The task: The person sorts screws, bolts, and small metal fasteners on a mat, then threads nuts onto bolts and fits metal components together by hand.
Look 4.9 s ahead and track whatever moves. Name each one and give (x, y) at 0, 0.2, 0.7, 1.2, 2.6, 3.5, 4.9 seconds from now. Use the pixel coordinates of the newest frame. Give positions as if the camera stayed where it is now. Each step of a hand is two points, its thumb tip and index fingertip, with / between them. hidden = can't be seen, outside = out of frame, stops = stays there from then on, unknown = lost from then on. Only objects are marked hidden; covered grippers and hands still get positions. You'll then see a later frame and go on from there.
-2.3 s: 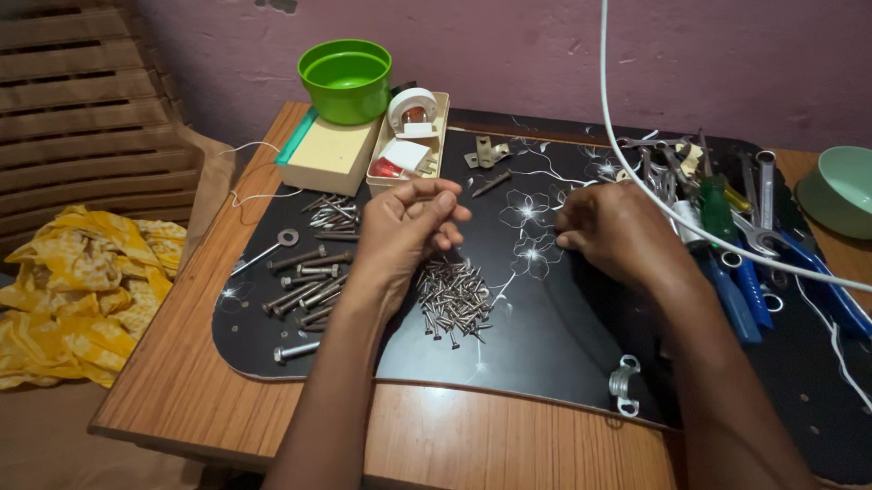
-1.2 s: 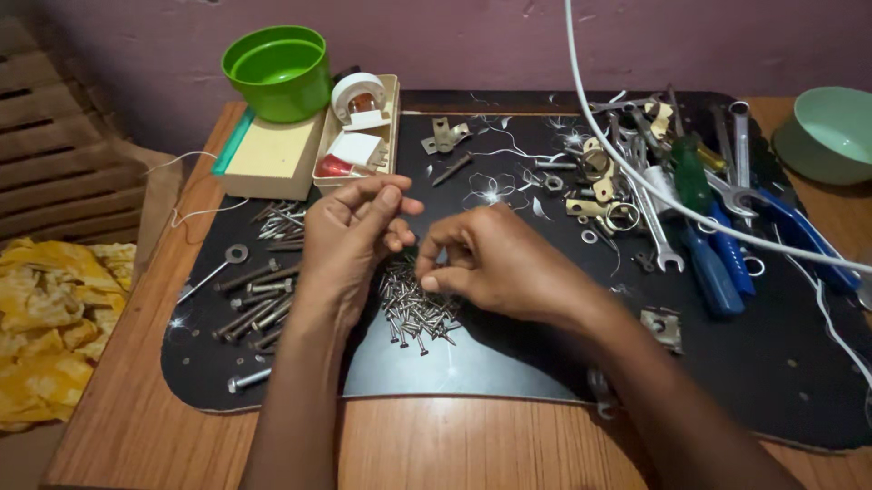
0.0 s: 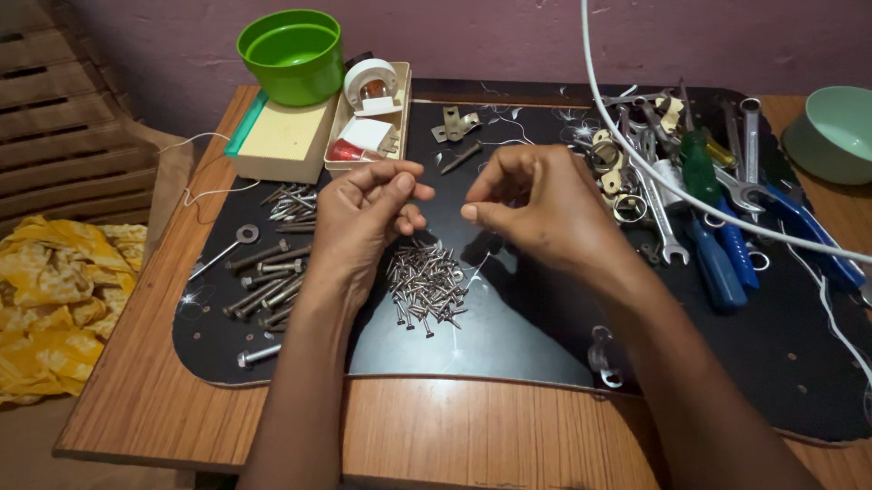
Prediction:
small silver screw: hidden (455, 222) (446, 210) (437, 199) hidden hidden hidden
left hand: (410, 175)/(417, 168) (406, 179)/(414, 164) (402, 184)/(408, 166) (424, 193)/(432, 180) (395, 186)/(395, 154) (434, 193)/(427, 166) (333, 135)/(354, 147)
right hand: (468, 210)/(478, 206) (467, 227)/(458, 216) (431, 258)/(440, 248) (445, 199)/(435, 174) (433, 256)/(427, 247) (438, 202)/(444, 187) (420, 262)/(420, 251)

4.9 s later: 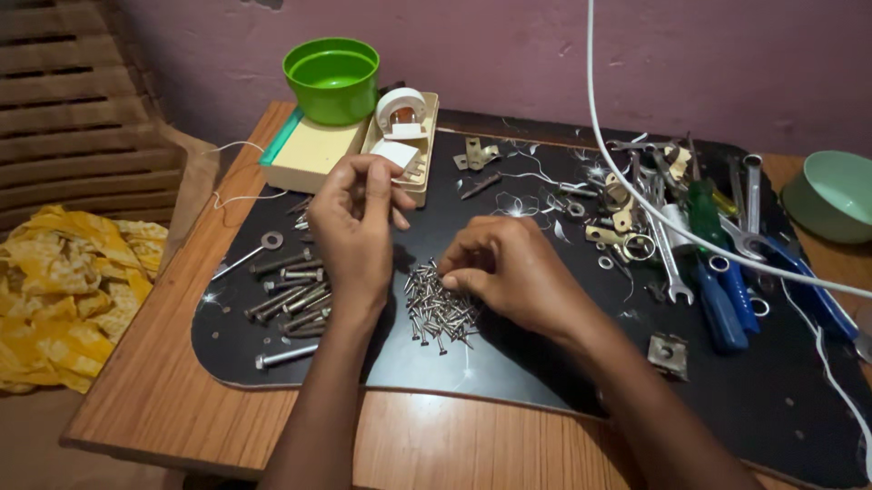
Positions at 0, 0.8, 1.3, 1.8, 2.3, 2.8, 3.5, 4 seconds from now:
left hand: (381, 161)/(398, 173) (406, 169)/(420, 174) (405, 174)/(416, 182) (405, 178)/(416, 185) (408, 177)/(416, 185) (409, 175)/(417, 181) (419, 175)/(426, 184) (419, 228)/(418, 238)
right hand: (445, 283)/(446, 272) (600, 215)/(599, 203) (570, 243)/(569, 233) (550, 242)/(551, 238) (476, 277)/(473, 260) (465, 269)/(458, 260) (582, 316)/(572, 304) (650, 363)/(646, 344)

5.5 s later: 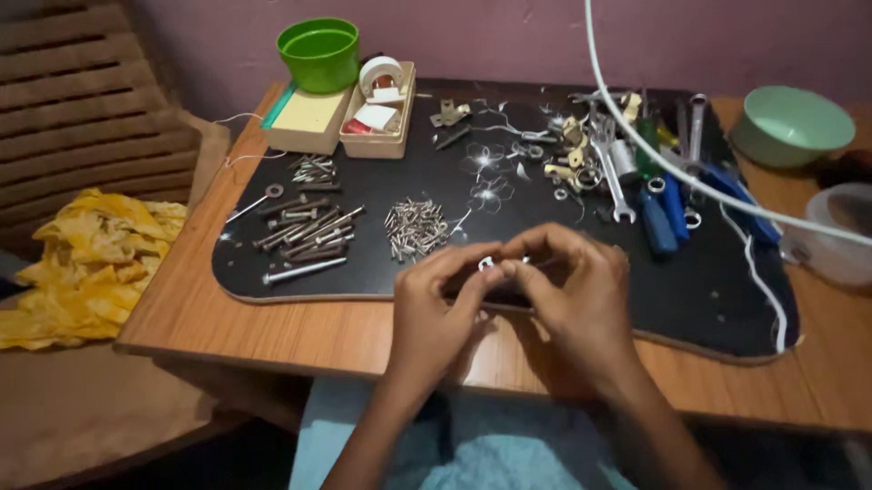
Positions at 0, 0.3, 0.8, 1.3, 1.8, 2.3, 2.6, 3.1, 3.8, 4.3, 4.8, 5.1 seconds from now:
silver pipe saddle clamp: (490, 264) (491, 263) (530, 265) (530, 274) (532, 278) (532, 277) (531, 277) (530, 275) (491, 256) (442, 263) (463, 245) (445, 237)
square metal bracket: hidden hidden (610, 276) (623, 273) (626, 281) (625, 276) (626, 280) (630, 281) stops
left hand: (491, 274)/(492, 251) (486, 280)/(480, 276) (536, 278)/(526, 275) (533, 286)/(524, 285) (539, 291)/(528, 289) (537, 290)/(528, 288) (539, 290)/(528, 287) (527, 285)/(526, 285) (479, 242)/(485, 259) (423, 243)/(424, 241) (417, 236)/(417, 219) (422, 226)/(426, 216)
right hand: (513, 262)/(512, 256) (544, 270)/(540, 244) (590, 282)/(586, 260) (659, 259)/(650, 230) (626, 272)/(629, 256) (636, 261)/(631, 252) (621, 295)/(619, 264) (568, 284)/(567, 254) (495, 276)/(502, 250) (453, 272)/(455, 258) (474, 256)/(472, 248) (488, 234)/(486, 212)

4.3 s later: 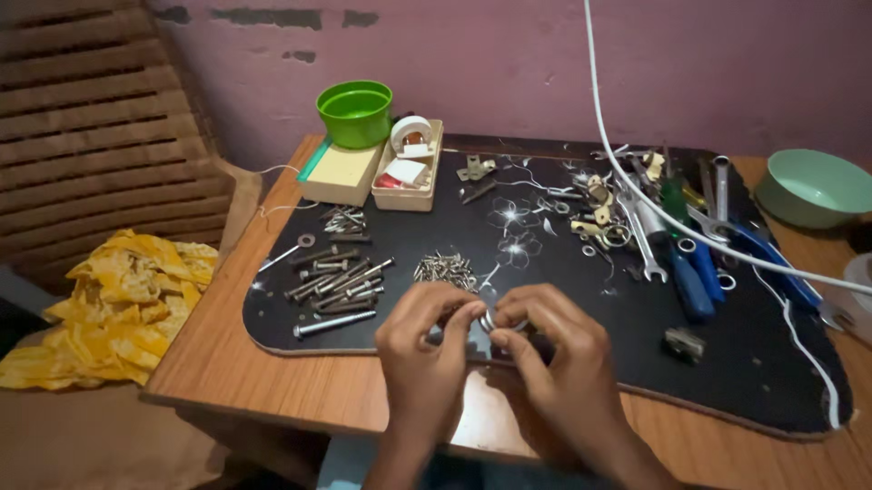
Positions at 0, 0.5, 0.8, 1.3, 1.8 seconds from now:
silver pipe saddle clamp: (488, 321) (503, 298) (484, 289) (485, 289) (485, 298)
left hand: (473, 305)/(474, 302) (465, 296)/(466, 279) (470, 286)/(474, 275) (476, 295)/(474, 282) (479, 306)/(478, 293)
right hand: (502, 333)/(504, 319) (522, 316)/(519, 307) (533, 292)/(530, 270) (606, 270)/(613, 261) (567, 232)/(577, 222)

